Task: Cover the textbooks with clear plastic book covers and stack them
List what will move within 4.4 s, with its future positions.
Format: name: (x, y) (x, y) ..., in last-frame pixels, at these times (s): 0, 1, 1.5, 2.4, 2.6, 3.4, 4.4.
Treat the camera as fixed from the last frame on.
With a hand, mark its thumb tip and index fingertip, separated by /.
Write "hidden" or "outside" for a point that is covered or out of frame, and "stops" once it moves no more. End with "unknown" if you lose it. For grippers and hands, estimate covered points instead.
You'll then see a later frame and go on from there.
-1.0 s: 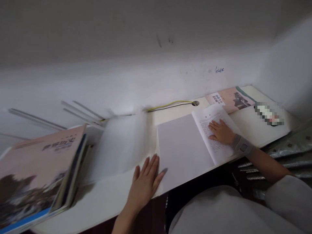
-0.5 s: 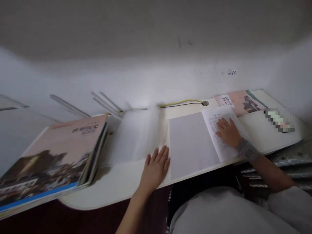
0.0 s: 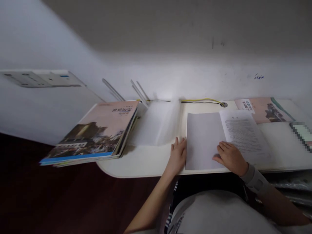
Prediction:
white and green calligraphy textbook: (225, 140) (231, 139) (229, 141) (245, 137) (243, 138) (243, 138) (244, 134)
clear plastic book cover: (220, 140) (226, 140) (199, 136) (213, 134) stops
left hand: (185, 149)/(188, 140) (193, 149)/(188, 138) (194, 139)/(196, 136) (230, 149)/(224, 136) (230, 150)/(223, 136) (229, 150)/(222, 136) (241, 135)/(243, 148)
right hand: (214, 157)/(217, 149) (271, 145)/(269, 141) (235, 155)/(230, 149) (262, 140)/(260, 142) (263, 139)/(261, 137) (265, 138)/(262, 133) (247, 141)/(247, 124)

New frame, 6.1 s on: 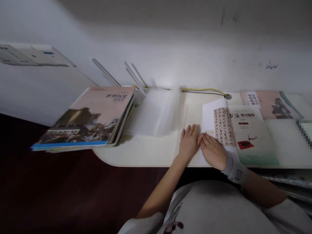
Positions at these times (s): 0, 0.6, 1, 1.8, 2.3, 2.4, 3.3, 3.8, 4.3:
left hand: (202, 135)/(198, 126) (206, 141)/(203, 129) (203, 140)/(203, 130) (200, 137)/(198, 128) (201, 136)/(201, 132) (200, 135)/(201, 131) (203, 139)/(200, 128) (200, 132)/(200, 130) (192, 125)/(193, 128)
right hand: (204, 146)/(200, 138) (207, 128)/(209, 119) (207, 128)/(208, 119) (210, 129)/(210, 120) (207, 132)/(210, 118) (207, 131)/(211, 117) (204, 126)/(206, 116) stops

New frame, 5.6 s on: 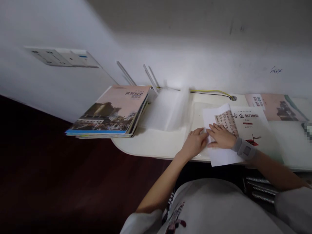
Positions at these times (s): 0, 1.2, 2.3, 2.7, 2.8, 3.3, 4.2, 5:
white and green calligraphy textbook: (239, 135) (240, 133) (240, 133) (239, 132) (239, 132) (237, 131) (232, 132) (232, 133)
clear plastic book cover: (204, 130) (204, 128) (203, 128) (204, 128) (204, 128) (207, 127) (218, 130) (220, 132)
left hand: (206, 141)/(207, 139) (205, 144)/(208, 143) (203, 150)/(206, 150) (203, 144)/(202, 131) (203, 145)/(203, 132) (227, 152)/(222, 133) (215, 145)/(211, 130) (222, 141)/(217, 124)
right hand: (207, 142)/(206, 129) (205, 134)/(207, 122) (202, 148)/(202, 132) (204, 148)/(203, 135) (204, 147)/(201, 135) (231, 112)/(230, 105) (224, 117)/(224, 107) (224, 121)/(225, 110)

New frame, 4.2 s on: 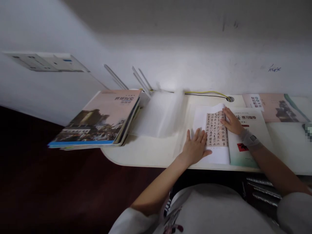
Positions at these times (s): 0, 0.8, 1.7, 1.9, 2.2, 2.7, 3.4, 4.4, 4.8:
white and green calligraphy textbook: (230, 136) (229, 138) (229, 139) (228, 138) (228, 139) (230, 138) (246, 135) (218, 133) (217, 131)
clear plastic book cover: (214, 135) (217, 137) (220, 138) (222, 138) (224, 138) (226, 138) (245, 134) (219, 132) (218, 130)
left hand: (212, 151)/(208, 135) (219, 147)/(214, 128) (207, 147)/(205, 130) (187, 143)/(182, 131) (183, 148)/(181, 135) (186, 143)/(184, 129) (213, 135)/(209, 121) (198, 119)/(193, 115) (198, 105)/(197, 104)
right hand: (221, 121)/(221, 109) (221, 125)/(222, 113) (217, 132)/(218, 118) (218, 133)/(219, 121) (219, 169)/(222, 145) (217, 169)/(223, 150) (260, 158)/(258, 155) (239, 134)/(240, 122) (241, 115)/(242, 109)

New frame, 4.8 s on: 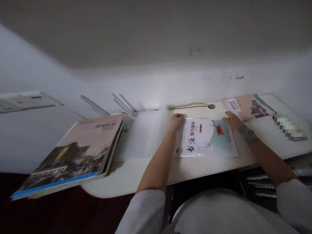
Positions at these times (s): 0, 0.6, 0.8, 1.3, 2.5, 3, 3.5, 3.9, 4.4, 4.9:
white and green calligraphy textbook: (206, 137) (209, 138) (209, 138) (208, 138) (208, 150) stops
clear plastic book cover: (206, 136) (209, 138) (209, 138) (207, 137) (208, 149) (207, 147) (207, 147) (207, 148) stops
left hand: (183, 117)/(183, 116) (197, 127)/(196, 120) (209, 138)/(207, 128) (192, 129)/(185, 124) (188, 136)/(179, 130) (179, 131)/(173, 124) (180, 129)/(178, 124) (179, 130)/(178, 131) (179, 128)/(176, 135) (191, 133)/(190, 126)
right hand: (224, 118)/(224, 113) (222, 116)/(218, 115) (213, 123)/(210, 118) (221, 131)/(220, 126) (210, 134)/(209, 125) (210, 133)/(208, 126) (213, 127)/(211, 123) (223, 125)/(222, 124) (225, 119)/(230, 125) (223, 122)/(224, 122)

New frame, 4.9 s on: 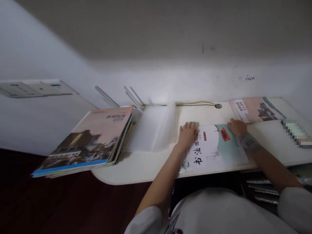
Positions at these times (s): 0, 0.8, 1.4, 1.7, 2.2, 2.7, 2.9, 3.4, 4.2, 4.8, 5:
white and green calligraphy textbook: (213, 148) (212, 148) (212, 149) (214, 145) (251, 106) (255, 107) stops
clear plastic book cover: (213, 148) (212, 148) (212, 149) (214, 145) (251, 106) (255, 107) stops
clear plastic book cover: hidden hidden hidden hidden hidden hidden hidden (157, 128) (175, 116) (203, 134) (211, 136)
left hand: (197, 131)/(196, 124) (203, 124)/(197, 126) (184, 148)/(185, 149) (190, 152)/(187, 145) (232, 113)/(229, 108) (241, 111)/(239, 106) (237, 110)/(235, 104) (145, 137)/(135, 131) (164, 135)/(163, 124) (194, 146)/(198, 139) (183, 142)/(185, 133)
right hand: (229, 122)/(230, 123) (214, 141)/(214, 131) (215, 141)/(213, 131) (229, 132)/(227, 125) (250, 145)/(249, 140) (251, 144)/(248, 142) (252, 145)/(249, 142) (248, 148)/(247, 144) (226, 143)/(224, 139) (212, 148)/(209, 137) (219, 155)/(215, 148)

